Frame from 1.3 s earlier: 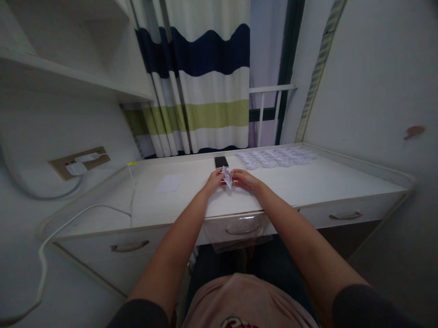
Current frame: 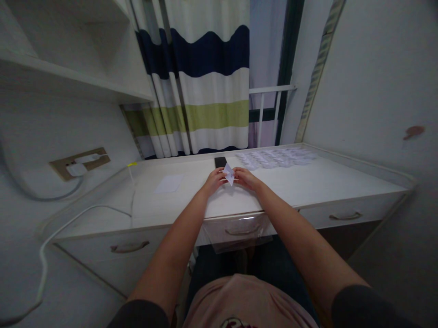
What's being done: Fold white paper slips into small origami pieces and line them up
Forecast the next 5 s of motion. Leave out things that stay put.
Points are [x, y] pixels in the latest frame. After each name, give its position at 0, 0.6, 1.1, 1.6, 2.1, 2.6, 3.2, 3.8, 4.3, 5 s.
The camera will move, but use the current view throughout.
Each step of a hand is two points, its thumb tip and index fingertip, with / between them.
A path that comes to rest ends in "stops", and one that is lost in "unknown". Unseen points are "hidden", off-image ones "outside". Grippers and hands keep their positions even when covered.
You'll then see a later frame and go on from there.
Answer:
white origami paper boat: [229, 174] [226, 169] [227, 169] [232, 168] [278, 151] [315, 151] [320, 159] stops
left hand: [228, 175]/[227, 170] [221, 166]/[219, 167] [222, 170]/[220, 171] [226, 167]/[225, 168] [272, 152]/[271, 152] [307, 151]/[308, 151] [313, 158]/[314, 160] [311, 154]/[312, 156] [296, 149]/[297, 151] [233, 161]/[235, 163]
right hand: [232, 175]/[234, 174] [233, 170]/[232, 168] [235, 166]/[237, 167] [242, 165]/[243, 165] [288, 151]/[289, 150] [326, 149]/[327, 148] [329, 157]/[329, 156] [328, 158]/[329, 157] [334, 151]/[331, 152] [255, 157]/[255, 158]

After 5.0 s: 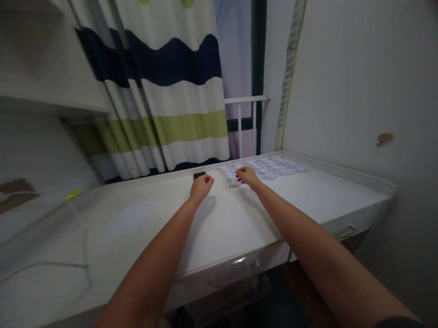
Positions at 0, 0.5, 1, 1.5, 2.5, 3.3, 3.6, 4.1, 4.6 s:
white paper slip: [127, 220] [127, 220] [127, 220] [137, 214] [132, 210] [201, 191] [204, 197] [201, 201] [201, 204]
left hand: [212, 180]/[214, 182] [169, 211]/[175, 209] [151, 211]/[151, 205] [137, 217]/[139, 218] [121, 212]/[126, 211] [187, 194]/[189, 194] [197, 201]/[196, 200] [191, 202]/[192, 196] [196, 202]/[189, 191]
right hand: [236, 173]/[236, 175] [176, 206]/[175, 207] [177, 208]/[176, 208] [178, 208]/[176, 209] [178, 207]/[176, 208] [207, 191]/[206, 187] [210, 197]/[210, 193] [212, 199]/[208, 194] [209, 201]/[208, 194]

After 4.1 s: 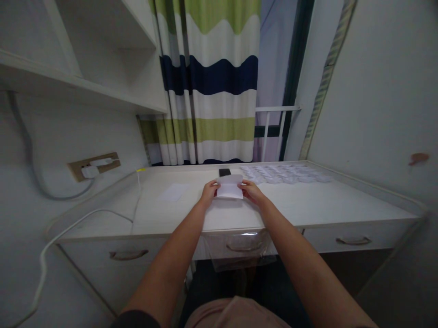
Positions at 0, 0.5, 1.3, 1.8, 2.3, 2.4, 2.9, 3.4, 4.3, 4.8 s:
left hand: [221, 187]/[222, 183] [225, 187]/[220, 178] [230, 188]/[227, 188] [229, 188]/[226, 190] [229, 187]/[227, 190] [229, 187]/[227, 190] [227, 186]/[225, 189] [225, 184]/[224, 188] [227, 184]/[224, 187] [229, 187]/[227, 189]
right hand: [237, 187]/[235, 183] [235, 188]/[234, 183] [233, 188]/[233, 185] [234, 187]/[233, 187] [233, 187]/[233, 188] [233, 187]/[234, 188] [233, 188]/[236, 191] [231, 191]/[235, 192] [232, 190]/[235, 192] [235, 185]/[237, 187]

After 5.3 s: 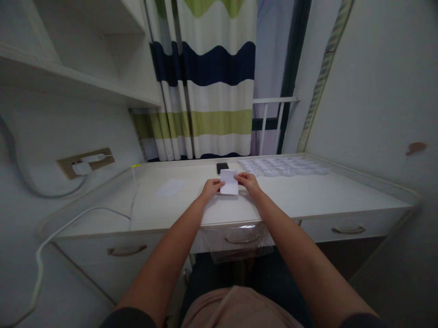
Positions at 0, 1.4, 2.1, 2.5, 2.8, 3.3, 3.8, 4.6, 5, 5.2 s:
white paper slip: [229, 182] [233, 177] [234, 176] [234, 175] [234, 175] [234, 175] [234, 175] [228, 179] [227, 184] [228, 185]

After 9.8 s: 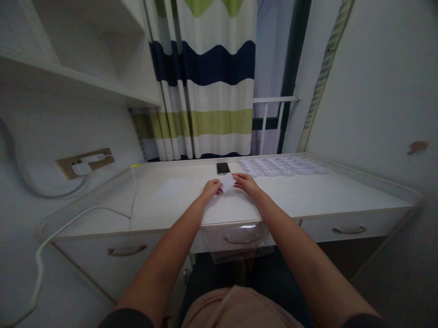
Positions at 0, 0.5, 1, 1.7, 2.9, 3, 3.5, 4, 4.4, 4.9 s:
white paper slip: [227, 182] [228, 184] [227, 186] [225, 189] [220, 189] [220, 189] [223, 184] [225, 185] stops
right hand: [232, 177]/[231, 177] [231, 180]/[230, 178] [232, 183]/[229, 180] [228, 184]/[230, 185] [223, 186]/[220, 185] [223, 186]/[222, 183] [226, 185]/[228, 182] [228, 181]/[228, 183] stops

